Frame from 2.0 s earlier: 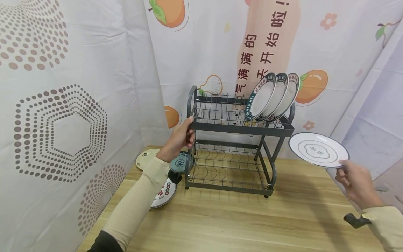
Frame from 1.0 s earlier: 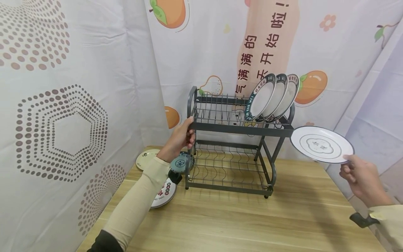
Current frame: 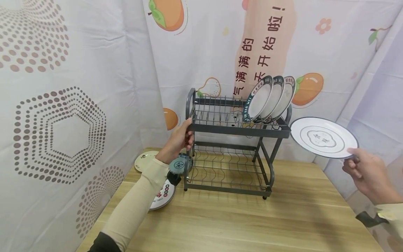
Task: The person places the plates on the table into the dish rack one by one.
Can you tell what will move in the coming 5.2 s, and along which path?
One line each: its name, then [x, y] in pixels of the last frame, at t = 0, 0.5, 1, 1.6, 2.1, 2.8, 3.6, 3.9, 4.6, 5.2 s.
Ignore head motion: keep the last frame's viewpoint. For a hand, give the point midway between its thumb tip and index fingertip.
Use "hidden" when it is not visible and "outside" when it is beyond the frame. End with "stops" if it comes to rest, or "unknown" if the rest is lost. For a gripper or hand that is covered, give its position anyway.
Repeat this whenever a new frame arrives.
white plate with dark rim and black center emblem: [324, 138] [327, 133] [330, 128] [326, 126] [321, 122] [306, 116] [279, 107] [277, 100] [271, 88] [260, 90]
right hand: [349, 152] [354, 147] [356, 141] [354, 139] [351, 132] [335, 128] [310, 119] [305, 113] [296, 101] [282, 98]

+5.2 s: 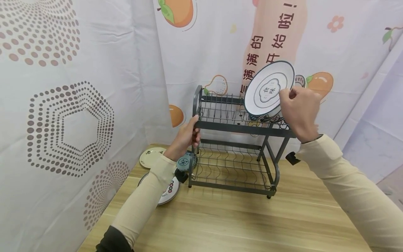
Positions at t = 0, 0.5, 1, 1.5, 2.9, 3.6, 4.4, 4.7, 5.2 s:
white plate with dark rim and black center emblem: [269, 89] [257, 91] [254, 95] [252, 94] [257, 97] stops
left hand: [195, 125] [195, 125] [195, 125] [195, 125] [195, 125] [196, 126] [174, 146] [158, 161] [142, 179]
right hand: [293, 97] [271, 96] [267, 101] [263, 107] [290, 122] [298, 135] stops

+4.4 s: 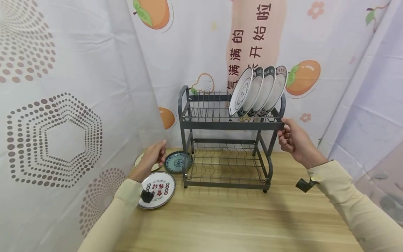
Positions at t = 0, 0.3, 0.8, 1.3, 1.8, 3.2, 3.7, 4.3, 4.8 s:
left hand: [161, 148] [148, 164] [134, 183] [131, 193] [130, 199] [133, 200] [131, 200] [132, 197] [135, 193]

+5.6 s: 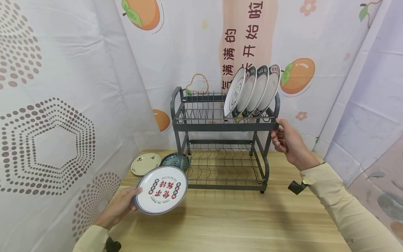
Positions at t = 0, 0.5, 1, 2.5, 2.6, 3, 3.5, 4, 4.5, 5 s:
white plate with red Chinese characters: [161, 190] [170, 190] [178, 191] [197, 191] [198, 191] [199, 190] [201, 190] [202, 190] [203, 188] [213, 181]
left hand: [140, 194] [150, 193] [157, 193] [176, 188] [176, 188] [177, 189] [180, 190] [180, 190] [180, 189] [169, 156]
right hand: [276, 127] [275, 127] [275, 127] [251, 166] [246, 170] [227, 191] [221, 198] [224, 196] [225, 193] [234, 186]

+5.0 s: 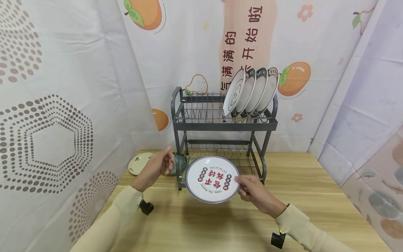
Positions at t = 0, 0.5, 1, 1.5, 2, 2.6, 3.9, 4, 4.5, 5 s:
white plate with red Chinese characters: [213, 180] [215, 179] [219, 170] [221, 163] [222, 161] [222, 149] [229, 108] [228, 106] [230, 93] [228, 85]
left hand: [169, 155] [170, 128] stops
right hand: [234, 185] [237, 184] [242, 175] [246, 167] [248, 163] [250, 151] [256, 111] [254, 107] [254, 94] [252, 86]

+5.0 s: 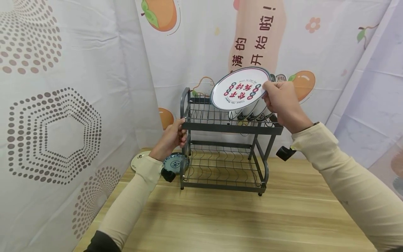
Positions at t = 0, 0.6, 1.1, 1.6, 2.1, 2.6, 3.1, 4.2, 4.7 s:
white plate with red Chinese characters: [240, 89] [240, 85] [240, 85] [237, 89] [231, 94] [230, 94] stops
right hand: [263, 91] [259, 84] [260, 84] [251, 86] [244, 89] [242, 92] [241, 97] [263, 111] [278, 123]

